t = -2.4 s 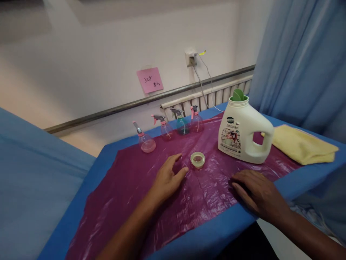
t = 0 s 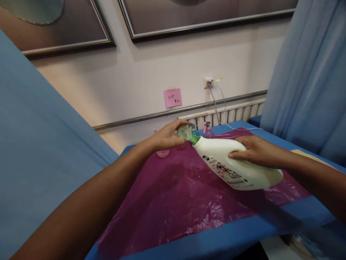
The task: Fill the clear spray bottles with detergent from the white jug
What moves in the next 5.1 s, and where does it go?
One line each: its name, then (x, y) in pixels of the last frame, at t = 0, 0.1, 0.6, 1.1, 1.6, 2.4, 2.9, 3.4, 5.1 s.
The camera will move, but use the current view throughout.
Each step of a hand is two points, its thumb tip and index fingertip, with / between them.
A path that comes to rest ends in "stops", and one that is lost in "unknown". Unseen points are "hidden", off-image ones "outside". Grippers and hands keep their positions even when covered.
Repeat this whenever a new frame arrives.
white detergent jug: (236, 164) (235, 164) (232, 164) (232, 163) (232, 163) (245, 163) (246, 152) (247, 144) (246, 149)
pale green jug cap: (184, 134) (184, 134) (183, 135) (186, 136) (189, 136) (172, 163) (138, 162) stops
clear pink spray bottle: (181, 141) (181, 141) (181, 141) (181, 141) (181, 141) (181, 141) (181, 141) (181, 141) (192, 164)
grey and pink spray head: (176, 129) (176, 129) (176, 129) (176, 129) (176, 129) (176, 129) (176, 129) (176, 129) (195, 149)
left hand: (185, 141)/(191, 125) (184, 142)/(191, 126) (181, 145)/(193, 129) (182, 145)/(196, 132) (189, 145)/(200, 134) (174, 166)/(170, 153) (142, 162)/(134, 156) (144, 165)/(138, 158) (198, 172)/(190, 156)

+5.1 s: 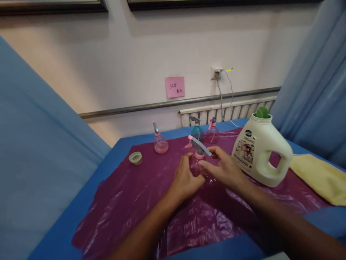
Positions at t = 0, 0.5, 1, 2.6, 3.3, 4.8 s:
clear pink spray bottle: (198, 165) (193, 175) (193, 175) (194, 176) (192, 173) (194, 178)
grey and pink spray head: (198, 146) (197, 152) (196, 153) (199, 155) (190, 149) (145, 191)
left hand: (203, 174)/(194, 155) (203, 182)/(195, 169) unknown
right hand: (202, 161)/(204, 155) (192, 165)/(196, 162) (193, 177)/(192, 162) (191, 178)/(193, 160) (191, 177)/(197, 158) (192, 178)/(195, 164)

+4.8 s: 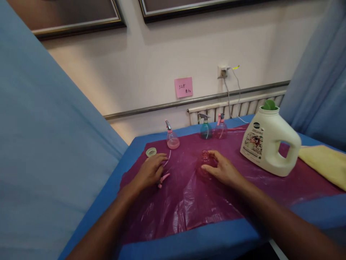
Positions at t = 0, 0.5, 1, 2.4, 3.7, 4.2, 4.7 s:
white detergent jug: (268, 142) (268, 142) (266, 140) (256, 152) (264, 150) (264, 148) (264, 146)
left hand: (165, 168)/(170, 161) (208, 168)/(197, 150) (209, 168)/(199, 153) (207, 169)/(198, 152) (209, 170)/(200, 151) stops
right hand: (204, 166)/(206, 154) (226, 164)/(229, 143) (280, 143)/(281, 148) (251, 142)/(256, 140) (253, 141)/(258, 138) (254, 141)/(257, 137) (252, 140)/(255, 136)

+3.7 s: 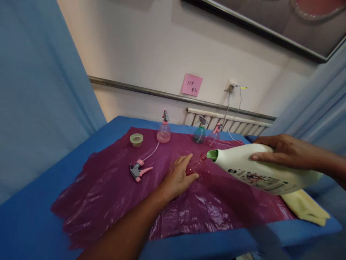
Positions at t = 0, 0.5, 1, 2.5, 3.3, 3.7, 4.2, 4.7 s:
white detergent jug: (262, 169) (264, 167) (265, 165) (267, 162) stops
right hand: (253, 158)/(254, 156) (254, 158)/(254, 155) (254, 157)/(253, 154) (253, 153)/(253, 150) (253, 153)/(253, 150) (253, 153)/(252, 150) (254, 153)/(251, 149) (253, 153)/(250, 148)

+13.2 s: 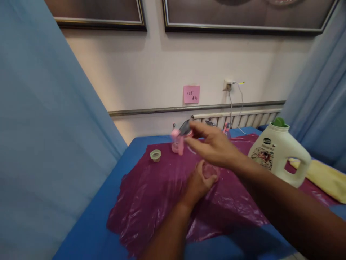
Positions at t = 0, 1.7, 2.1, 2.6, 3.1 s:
grey and pink spray head: (183, 132) (211, 152) (211, 149) stops
right hand: (186, 140)/(182, 140) (209, 157)/(209, 154) (206, 156)/(212, 155) (208, 157)/(211, 148) (212, 153)/(208, 149)

